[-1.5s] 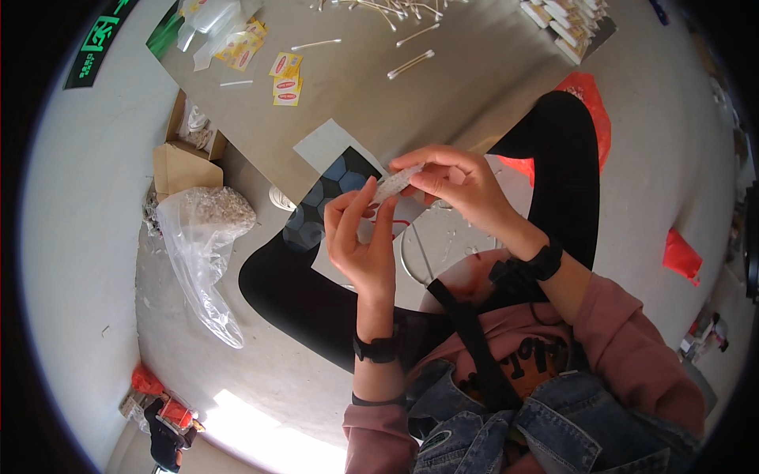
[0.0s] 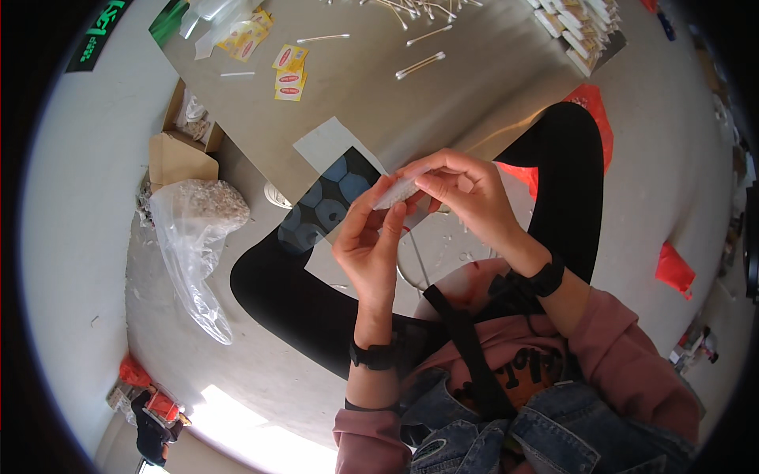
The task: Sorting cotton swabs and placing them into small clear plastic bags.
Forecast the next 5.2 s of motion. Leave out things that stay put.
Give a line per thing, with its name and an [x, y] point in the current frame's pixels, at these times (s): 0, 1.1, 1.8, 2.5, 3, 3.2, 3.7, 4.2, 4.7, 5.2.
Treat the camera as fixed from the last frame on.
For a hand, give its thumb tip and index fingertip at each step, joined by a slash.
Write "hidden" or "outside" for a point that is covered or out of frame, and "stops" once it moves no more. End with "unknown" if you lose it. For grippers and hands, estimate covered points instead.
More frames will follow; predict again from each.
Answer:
clear bag filled with cotton swabs: [400, 190] [413, 190] [410, 201] [399, 209] [392, 211] [394, 219] [407, 226] [399, 267] [439, 298] [438, 292]
left hand: [400, 206]/[387, 181] [403, 201]/[398, 185] [403, 212]/[399, 206] [388, 219]/[384, 212] [383, 216]/[379, 205] [398, 222]/[393, 207] [364, 217]/[372, 212] [379, 229]/[396, 220] [415, 255]/[434, 250] [415, 251]/[436, 248]
right hand: [421, 178]/[410, 177] [419, 190]/[408, 180] [417, 194]/[410, 193] [410, 208]/[400, 204] [408, 204]/[395, 197] [410, 206]/[392, 194] [413, 253]/[407, 209] [397, 326]/[359, 234] [424, 322]/[405, 318] [424, 320]/[398, 309]

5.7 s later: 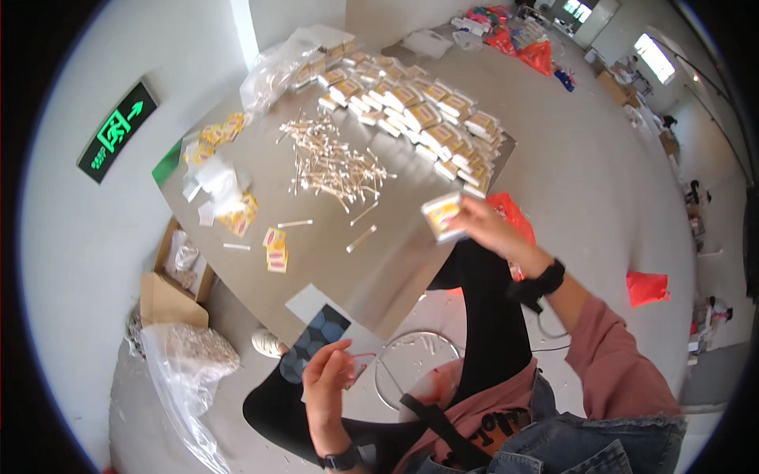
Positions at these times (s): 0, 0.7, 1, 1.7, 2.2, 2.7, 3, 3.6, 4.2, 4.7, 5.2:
clear bag filled with cotton swabs: [445, 218] [408, 103] hidden hidden hidden hidden hidden hidden hidden hidden hidden
small empty clear plastic bag: [236, 254] [236, 254] [236, 254] [236, 254] [237, 245] [256, 309] [377, 397] [397, 435] [394, 417] [367, 431] [283, 368]
left hand: [335, 350]/[347, 342] [239, 287]/[242, 280] [231, 293]/[228, 283] [215, 301]/[213, 291] [223, 296]/[222, 286] [275, 315]/[285, 307] [375, 389]/[379, 387] [395, 423]/[398, 427] [396, 424]/[393, 429] [370, 414]/[352, 413] [293, 368]/[276, 369]
right hand: [445, 221]/[439, 209] [421, 109]/[405, 101] [373, 356]/[337, 357] outside [253, 242]/[251, 235] [279, 320]/[276, 315] [384, 395]/[374, 383] [405, 431]/[399, 425] [406, 416]/[399, 412] [393, 431]/[381, 416] [408, 404]/[393, 385]

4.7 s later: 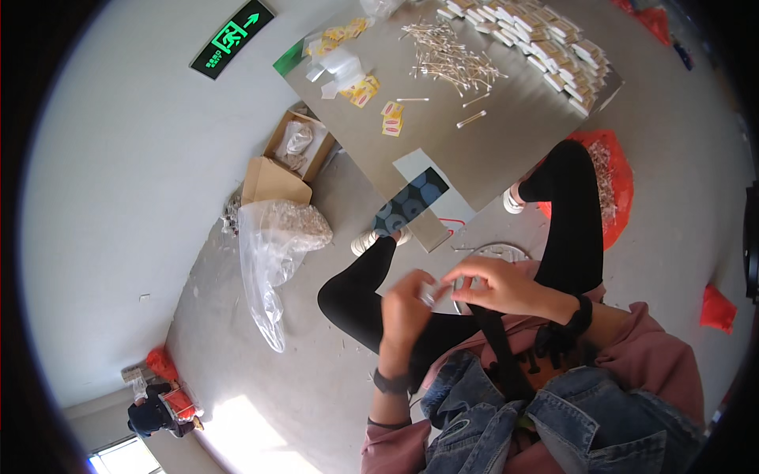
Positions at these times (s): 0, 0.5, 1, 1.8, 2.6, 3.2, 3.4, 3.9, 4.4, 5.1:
small empty clear plastic bag: [432, 293] [373, 230] [406, 203] [409, 197] [427, 148] stops
large bunch of cotton swabs: hidden hidden hidden hidden [465, 83] [465, 83] [465, 83] [453, 97] [456, 98] [461, 94]
left hand: [440, 285]/[423, 279] [382, 237]/[365, 234] [397, 224]/[381, 188] [415, 241]/[390, 191] [400, 143]/[398, 121] [461, 93]/[460, 85] [466, 98]/[468, 89] [449, 130]/[451, 122] [456, 127]/[456, 119] [434, 112]/[428, 115]
right hand: [456, 299]/[450, 281] [479, 277]/[470, 253] [493, 255]/[483, 229] [474, 118]/[469, 115] [466, 125]/[464, 123] [496, 99]/[490, 91] [503, 91]/[499, 82] [476, 105]/[469, 85] [471, 123]/[463, 112] [472, 100]/[465, 105]

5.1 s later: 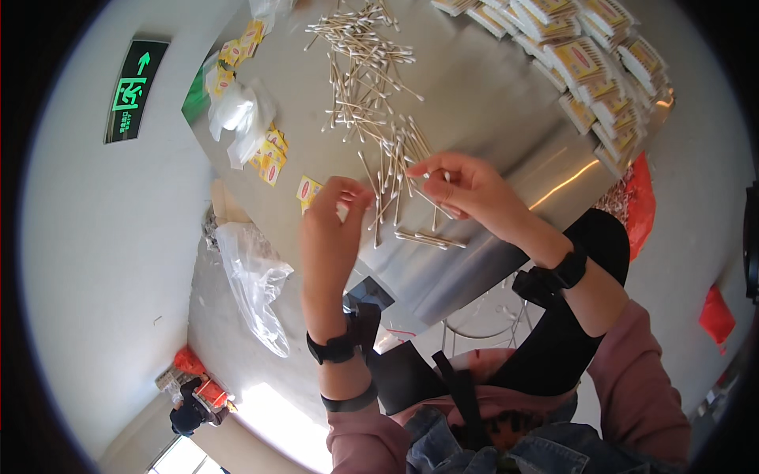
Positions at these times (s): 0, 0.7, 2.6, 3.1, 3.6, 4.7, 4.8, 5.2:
small bunch of cotton swabs: [444, 190] [479, 147] [483, 148] [484, 148] [483, 147] [496, 131] [496, 131] [473, 145]
large bunch of cotton swabs: [401, 184] [401, 184] [410, 169] [417, 179] [411, 194] [433, 183] [432, 184] [419, 200]
left hand: [368, 193]/[360, 197] [375, 231]/[365, 228] [387, 181]/[379, 181] [399, 204]/[389, 205] [374, 213]/[364, 209] [428, 177]/[422, 170] [425, 176]/[420, 167] [386, 177]/[381, 174]
right hand: [424, 180]/[414, 184] [476, 135]/[461, 143] [478, 132]/[463, 137] [476, 131]/[461, 136] [475, 133]/[460, 137] [487, 136]/[472, 134] [487, 135]/[471, 134] [452, 155]/[440, 152]

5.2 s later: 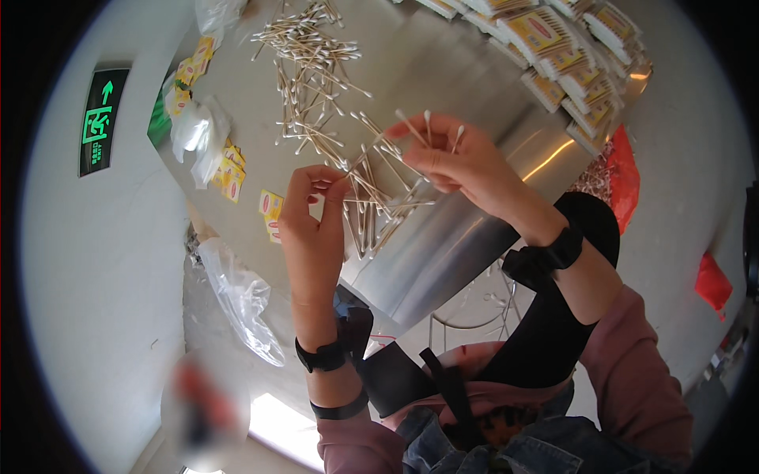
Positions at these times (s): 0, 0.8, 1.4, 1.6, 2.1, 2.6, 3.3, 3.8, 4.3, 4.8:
small bunch of cotton swabs: [429, 137] [457, 120] [458, 120] [456, 119] [478, 123] hidden hidden hidden hidden hidden
large bunch of cotton swabs: [379, 201] [382, 180] [377, 202] [377, 202] [369, 200] [363, 195] [371, 186] [382, 201] [369, 219] [368, 214]
left hand: [342, 182]/[337, 179] [413, 192]/[406, 188] [355, 181]/[348, 159] [334, 191]/[324, 175] [433, 246]/[416, 244] [380, 214]/[333, 193] [375, 216]/[364, 202] [394, 210]/[377, 199] [313, 206]/[295, 201] [355, 179]/[350, 176]
right hand: [407, 151]/[395, 149] [452, 116]/[436, 126] [450, 118]/[437, 127] [448, 118]/[436, 126] [470, 125]/[457, 147] [631, 191]/[636, 183] [399, 144]/[397, 130] [393, 186]/[379, 186] [396, 224]/[371, 199] [388, 219]/[375, 205]

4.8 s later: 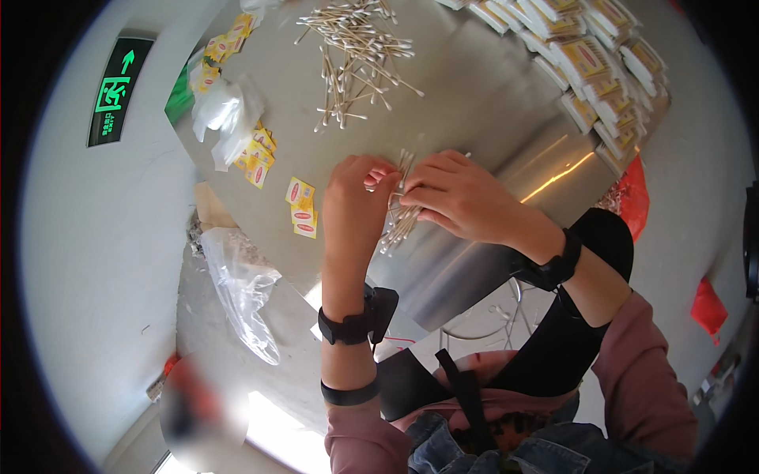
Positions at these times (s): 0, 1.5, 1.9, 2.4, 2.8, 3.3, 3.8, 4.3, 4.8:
large bunch of cotton swabs: [402, 213] [410, 204] [412, 209] [413, 215] [412, 218] [418, 216] stops
left hand: [393, 177]/[387, 173] [371, 216]/[364, 216] [367, 215]/[364, 205] [357, 195]/[355, 184] [363, 212]/[360, 195] [372, 188]/[370, 185] [355, 254]/[340, 242] [363, 254]/[355, 252] [343, 223]/[339, 222]
right hand: [422, 220]/[412, 205] [508, 208]/[499, 174] [420, 194]/[401, 179] [421, 201]/[403, 185] [418, 198]/[402, 182] [424, 197]/[411, 188] [427, 185]/[417, 169] [418, 197]/[399, 175] [420, 195]/[396, 169]

